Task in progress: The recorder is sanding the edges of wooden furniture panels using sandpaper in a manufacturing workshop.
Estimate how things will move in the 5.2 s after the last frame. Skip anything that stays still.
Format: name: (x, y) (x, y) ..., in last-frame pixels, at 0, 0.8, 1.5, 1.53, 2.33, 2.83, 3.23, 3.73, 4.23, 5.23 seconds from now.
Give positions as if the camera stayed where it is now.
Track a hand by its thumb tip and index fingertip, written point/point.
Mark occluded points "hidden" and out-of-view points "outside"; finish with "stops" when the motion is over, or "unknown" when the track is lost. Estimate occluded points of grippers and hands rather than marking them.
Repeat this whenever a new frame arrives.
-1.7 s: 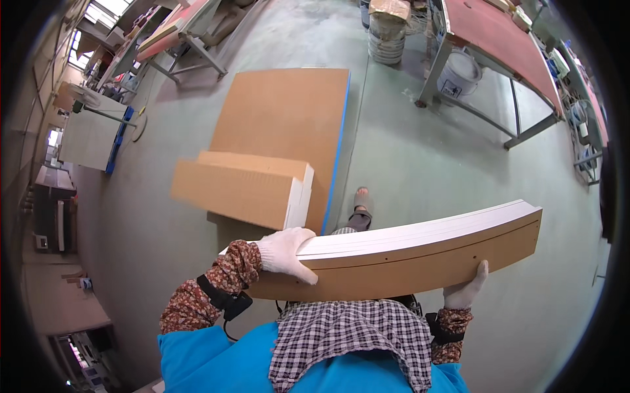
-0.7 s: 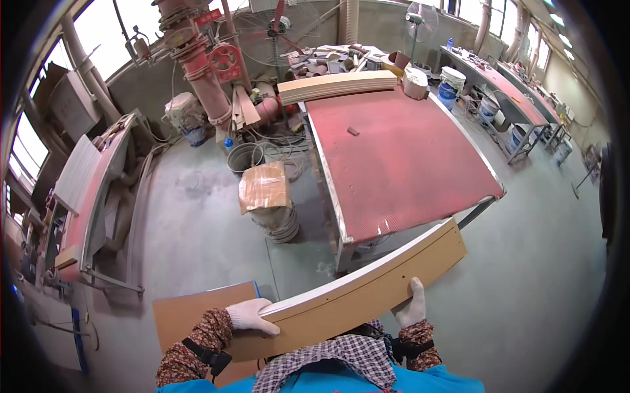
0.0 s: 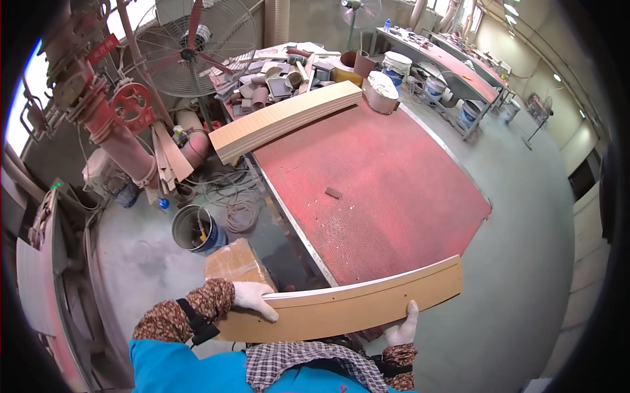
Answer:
stack of long tan panels with white edges: (340, 307) (335, 245) (316, 190) (315, 188) (308, 171) (306, 162) (299, 164) (298, 172) (298, 155) (300, 151)
left hand: (276, 322)/(273, 309) (275, 247)/(277, 241) (267, 202)/(263, 219) (267, 201)/(263, 218) (233, 208)/(227, 190) (226, 205)/(228, 175) (227, 196)/(240, 198) (199, 206)/(206, 218) (204, 189)/(215, 197) (218, 172)/(227, 178)
right hand: (413, 303)/(403, 295) (413, 249)/(403, 241) (362, 172)/(360, 182) (360, 171)/(359, 180) (334, 160)/(348, 169) (317, 159)/(341, 160) (307, 164)/(321, 148) (322, 157)/(331, 163) (326, 140)/(332, 152) (353, 210)/(368, 210)

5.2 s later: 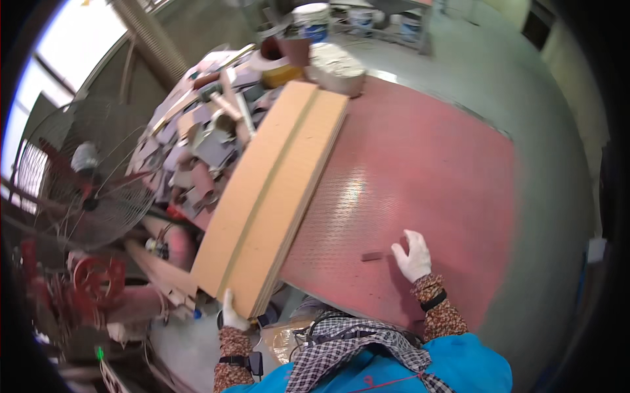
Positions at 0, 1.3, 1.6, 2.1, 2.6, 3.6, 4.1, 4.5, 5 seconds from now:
left hand: (227, 292)/(237, 285) (371, 221)/(355, 213) (377, 223)/(359, 216) (451, 244)/(435, 229) (486, 269)/(480, 264) (522, 302)/(519, 299) (546, 341)/(546, 339) (536, 360)/(534, 357) (535, 373)/(534, 371)
right hand: (393, 246)/(405, 231) (419, 295)/(429, 288) (443, 327)/(447, 320) (450, 363)/(445, 364) (435, 377)/(432, 377) (487, 380)/(485, 380) outside outside outside

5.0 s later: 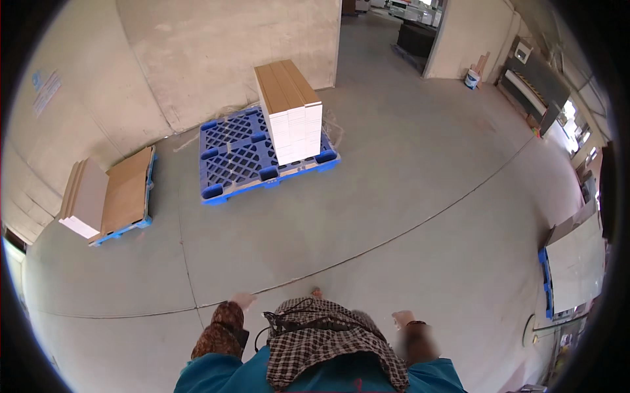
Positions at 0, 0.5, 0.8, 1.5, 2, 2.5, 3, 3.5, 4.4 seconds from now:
stack of long tan panels with white edges: (300, 84) (300, 84) (300, 84) (300, 84) (295, 81) (294, 87) (293, 81) (298, 84) (332, 107)
left hand: (253, 299)/(252, 305) (282, 213)/(282, 219) (295, 178)/(295, 186) (306, 132)/(304, 143) (305, 126)/(307, 134) (312, 142)/(313, 151) (313, 141)/(315, 152) (316, 147)/(318, 156) (343, 150)/(344, 154)
right hand: (389, 321)/(391, 320) (404, 256)/(405, 256) (415, 206)/(414, 204) (364, 123)/(366, 126) (304, 75)/(305, 75) (280, 77)/(284, 84) (279, 72)/(282, 79) (288, 73)/(291, 80) (279, 89)/(281, 95)

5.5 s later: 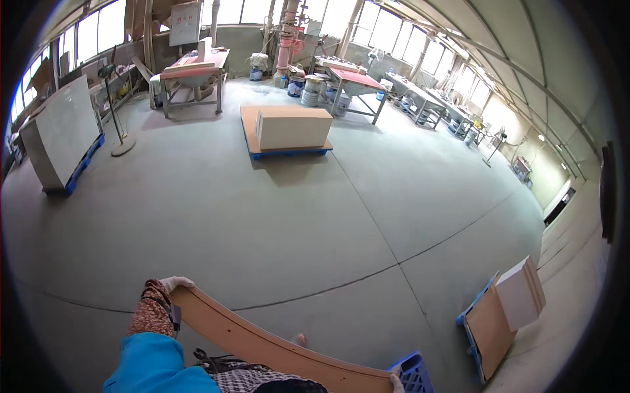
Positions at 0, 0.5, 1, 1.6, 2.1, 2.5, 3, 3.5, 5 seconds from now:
stack of long tan panels with white edges: (276, 352) (323, 286) (345, 213) (364, 164) (359, 134) (358, 122) (351, 111) (337, 97) (330, 85)
left hand: (192, 285)/(193, 286) (230, 248)/(229, 250) (279, 174)/(277, 179) (298, 154)/(296, 158) (308, 123)/(307, 127) (311, 115)/(310, 118) (304, 112)/(304, 117) (295, 91)/(295, 96) (308, 75)/(307, 78)
right hand: (401, 366)/(395, 366) (426, 292)/(419, 295) (430, 242)/(423, 247) (420, 175)/(416, 179) (409, 150)/(406, 155) (400, 135)/(397, 139) (378, 111)/(377, 115) (366, 99)/(365, 104) (365, 86)/(363, 91)

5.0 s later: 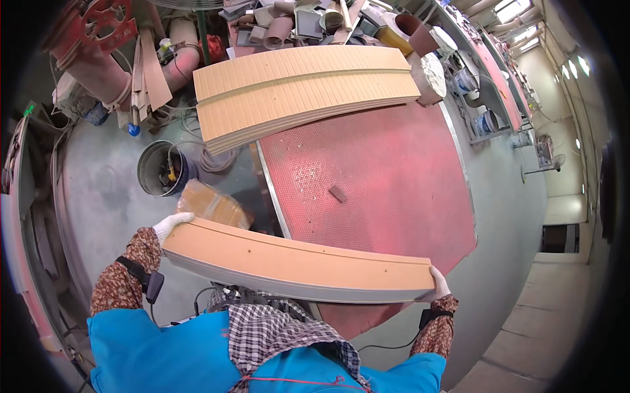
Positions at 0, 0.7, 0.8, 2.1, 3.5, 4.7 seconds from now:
stack of long tan panels with white edges: (300, 265) (303, 259) (302, 254) (324, 224) (303, 221) (302, 214)
small brown piece of sandpaper: (338, 194) (338, 194) (341, 182) (406, 245) hidden hidden
left hand: (191, 215)/(196, 221) (186, 209)/(194, 215) (185, 206)/(194, 211) (203, 221)/(226, 176) (186, 168)/(185, 172) (157, 119)/(166, 127)
right hand: (436, 262)/(420, 265) (358, 198)/(365, 193) (350, 194)/(358, 188) (389, 244)/(389, 244) (424, 264)/(418, 262) (421, 114)/(415, 112)

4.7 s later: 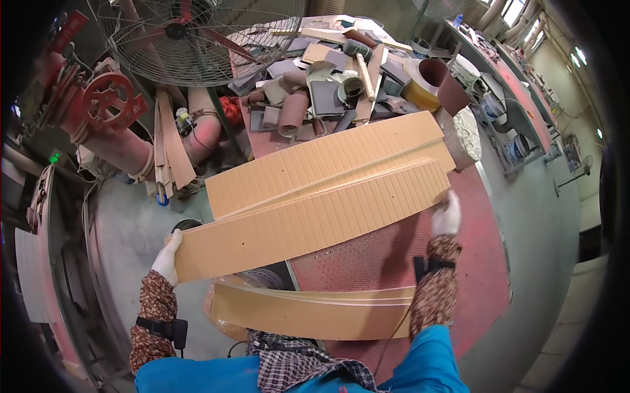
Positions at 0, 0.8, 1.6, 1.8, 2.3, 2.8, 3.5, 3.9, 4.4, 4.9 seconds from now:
stack of long tan panels with white edges: (330, 314) (330, 314) (354, 307) (355, 306) (345, 311) (345, 319) (368, 342) (372, 332) (367, 328) (367, 328)
few long tan grooved panels: (315, 222) (322, 203) (331, 176) stops
small brown piece of sandpaper: hidden (410, 173) (409, 334) (399, 330) (397, 281) (398, 298) (418, 362) (423, 364) (425, 363) (420, 355)
bucket stool with taped cardboard seat: (222, 312) (222, 312) (222, 312) (222, 312) (222, 312) (222, 312) (222, 312) (234, 303) (237, 301) (234, 323)
left hand: (177, 230)/(189, 232) (204, 217)/(216, 218) (221, 266)/(225, 267) (221, 266)/(225, 265) (221, 296)/(226, 294) (236, 284)/(235, 280) (335, 289)/(323, 270) (290, 305)/(283, 302) (296, 303)/(293, 295) (308, 333)/(310, 330)
right hand: (451, 191)/(445, 189) (410, 170)/(403, 169) (411, 333)/(406, 329) (402, 329)/(397, 324) (394, 285)/(397, 282) (393, 301)/(396, 299) (416, 362)/(418, 361) (421, 363)/(424, 364) (425, 364)/(429, 363) (421, 357)/(424, 355)

